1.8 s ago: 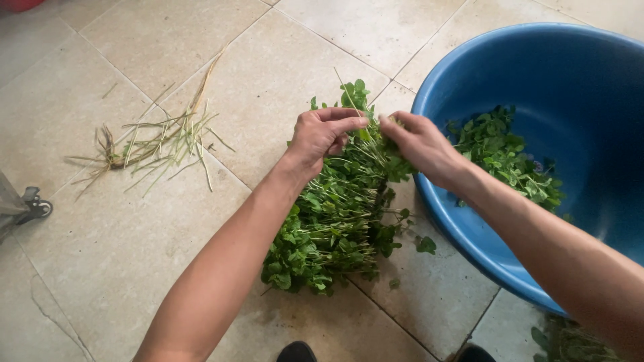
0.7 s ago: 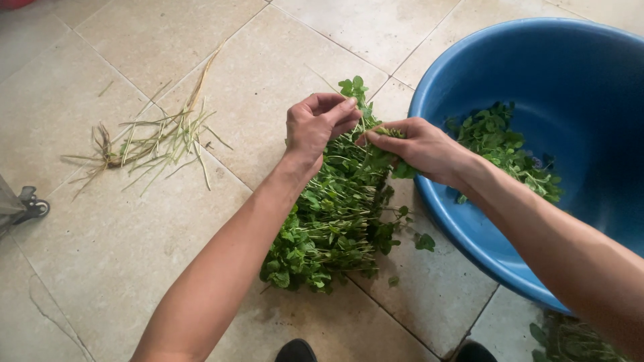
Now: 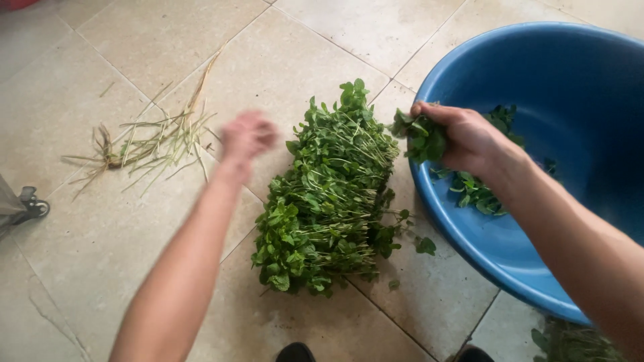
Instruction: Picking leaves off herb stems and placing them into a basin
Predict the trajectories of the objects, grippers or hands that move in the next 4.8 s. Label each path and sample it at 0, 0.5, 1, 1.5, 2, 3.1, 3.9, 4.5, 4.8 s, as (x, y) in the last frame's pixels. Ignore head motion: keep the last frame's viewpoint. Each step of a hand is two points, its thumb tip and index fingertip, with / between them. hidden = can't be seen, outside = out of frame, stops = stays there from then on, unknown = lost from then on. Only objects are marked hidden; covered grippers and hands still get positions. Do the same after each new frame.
handful of picked mint leaves: (422, 137) (436, 142) (425, 153) (391, 129) (404, 151) (389, 145) (403, 137) (390, 136) (391, 132)
mint sprig: hidden hidden (350, 126) (371, 141) (365, 140) (349, 130) (356, 118) (361, 129) (362, 124)
left hand: (251, 114)/(253, 110) (355, 149)/(363, 153) (360, 104)/(358, 106) (369, 103)/(361, 106) (370, 105)/(360, 104) (340, 95)/(329, 99) (361, 113)/(351, 108) (360, 120)/(352, 119) (362, 114)/(352, 115)
right hand: (424, 103)/(414, 110) (428, 100)/(421, 110) (402, 120)/(396, 132) (367, 132)/(363, 134) (383, 112)/(381, 124) (368, 155)/(363, 158) (381, 124)/(376, 123) (372, 145)/(365, 151) (368, 140)/(362, 142)

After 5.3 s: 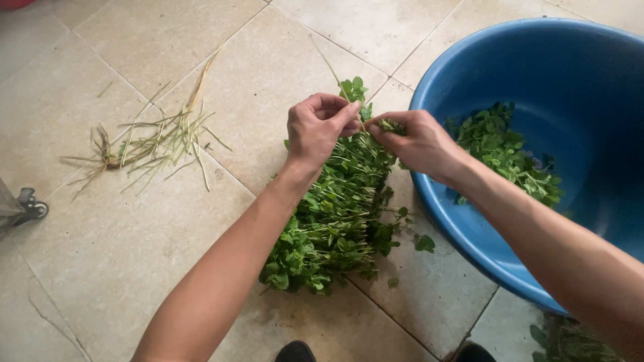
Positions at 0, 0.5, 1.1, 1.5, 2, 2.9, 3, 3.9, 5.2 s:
handful of picked mint leaves: (391, 127) (395, 119) (421, 130) (422, 137) (422, 139) (398, 133) (402, 137) (388, 132) (411, 107)
mint sprig: hidden hidden hidden hidden (357, 165) (339, 145) (337, 147) (358, 132) (351, 123)
left hand: (359, 102)/(349, 106) (363, 105)/(355, 109) (249, 117)/(242, 114) (349, 169)/(353, 173) (346, 166)/(350, 163) (341, 138)/(342, 133) (339, 135)/(337, 131) (358, 116)/(350, 112) (342, 112)/(331, 108)
right hand: (372, 134)/(365, 130) (373, 122)/(368, 121) (417, 95)/(412, 104) (410, 102)/(405, 107) (407, 103)/(401, 111) (375, 137)/(377, 143) (378, 131)/(376, 141) (374, 132)/(367, 134) (386, 108)/(384, 109)

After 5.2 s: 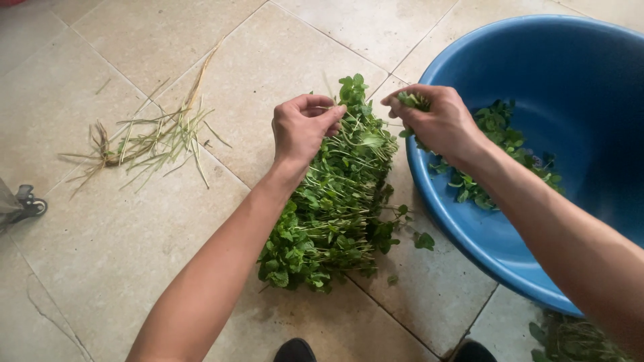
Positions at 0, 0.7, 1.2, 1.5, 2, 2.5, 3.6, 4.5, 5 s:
handful of picked mint leaves: (413, 105) (398, 129) (412, 140) (411, 149) (402, 159) (385, 134) (485, 175) hidden hidden
mint sprig: (352, 121) (343, 96) hidden hidden hidden hidden hidden hidden hidden
mint sprig: hidden hidden hidden hidden (345, 145) (362, 157) (379, 156) (362, 127) (356, 110)
left hand: (343, 110)/(332, 106) (341, 87)/(334, 86) (283, 153)/(283, 140) (359, 211)/(364, 209) (346, 124)/(344, 123) (356, 114)/(350, 112) (368, 117)/(358, 114) (344, 90)/(335, 92) (328, 78)/(324, 78)
right hand: (388, 106)/(386, 107) (375, 119)/(373, 127) (404, 100)/(400, 111) (394, 114)/(392, 123) (374, 134)/(372, 142) (361, 140)/(365, 151) (423, 120)/(419, 118) (377, 140)/(365, 151) (392, 115)/(384, 124)

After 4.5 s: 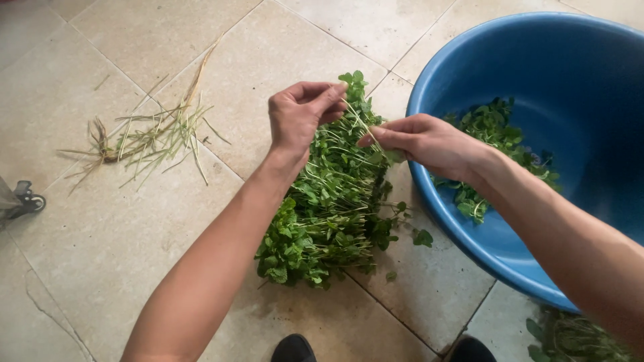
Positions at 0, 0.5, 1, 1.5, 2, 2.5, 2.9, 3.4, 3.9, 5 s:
handful of picked mint leaves: hidden (396, 133) (409, 127) (412, 153) (417, 143) (418, 128) (408, 132) (399, 130) (390, 129) hidden
mint sprig: (362, 124) (356, 107) hidden hidden hidden hidden hidden hidden hidden hidden
long mint sprig: hidden hidden hidden hidden hidden hidden (315, 161) (342, 175) (339, 179) (362, 147)
left hand: (344, 87)/(335, 89) (328, 75)/(324, 74) (283, 137)/(282, 135) (348, 206)/(349, 208) (342, 210)/(343, 214) (339, 210)/(343, 206) (322, 122)/(320, 118) (356, 105)/(356, 101) (363, 117)/(364, 117) (356, 103)/(349, 96)
right hand: (377, 137)/(365, 148) (392, 112)/(383, 121) (407, 99)/(403, 114) (396, 115)/(390, 135) (395, 110)/(388, 131) (411, 102)/(406, 114) (401, 106)/(395, 117) (376, 98)/(366, 114) (362, 136)/(368, 138) (367, 122)/(365, 130)

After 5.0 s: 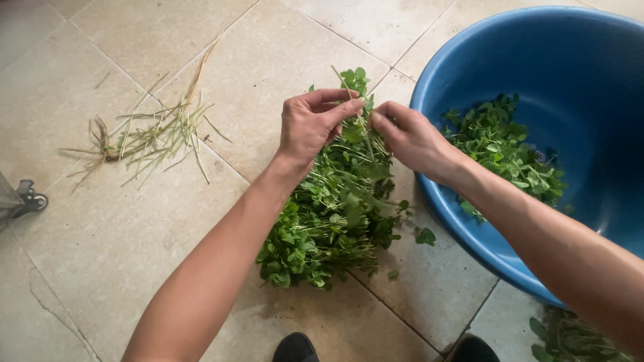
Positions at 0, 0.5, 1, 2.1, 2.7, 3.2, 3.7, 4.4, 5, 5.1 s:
handful of picked mint leaves: hidden (387, 131) (400, 121) hidden (380, 134) (386, 138) (392, 141) (393, 121) (401, 113) (410, 118)
long mint sprig: (365, 146) (378, 161) (357, 143) (357, 122) (354, 129) (348, 101) (332, 98) (317, 89) (280, 99) (210, 84)
left hand: (360, 101)/(352, 94) (360, 106)/(353, 95) (349, 93)/(342, 85) (357, 99)/(348, 96) (354, 104)/(344, 103) (352, 97)/(345, 95) (331, 82)/(324, 80) (344, 94)/(334, 93) (326, 95)/(319, 92) (258, 83)/(245, 83)
right hand: (371, 121)/(369, 129) (360, 138)/(361, 134) (376, 119)/(374, 130) (373, 139)/(372, 141) (357, 139)/(354, 141) (374, 115)/(371, 126) (369, 142)/(363, 139) (377, 113)/(373, 112) (381, 106)/(379, 111) (400, 98)/(396, 104)

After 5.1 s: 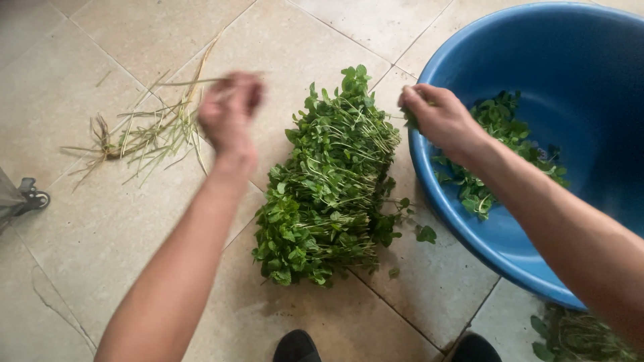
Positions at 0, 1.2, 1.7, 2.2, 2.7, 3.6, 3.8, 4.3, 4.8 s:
handful of picked mint leaves: (410, 115) (392, 135) (400, 140) (421, 134) (423, 145) (399, 130) (410, 124) (400, 129) (410, 138)
small mint sprig: hidden (358, 131) (352, 112) hidden hidden hidden hidden hidden hidden
small mint sprig: hidden hidden hidden hidden hidden (361, 147) (349, 136) (370, 122) hidden
left hand: (257, 79)/(244, 79) (355, 125)/(352, 124) (342, 102)/(343, 101) (321, 163)/(323, 161) (337, 201)/(337, 200) (355, 150)/(353, 143) (348, 134)/(342, 131) (363, 121)/(357, 119) (220, 83)/(223, 81)
right hand: (400, 94)/(396, 100) (367, 136)/(360, 142) (379, 120)/(374, 128) (409, 94)/(405, 102) (399, 107)/(395, 115) (372, 134)/(375, 140) (383, 121)/(380, 132) (371, 129)/(365, 134) (387, 119)/(382, 126)

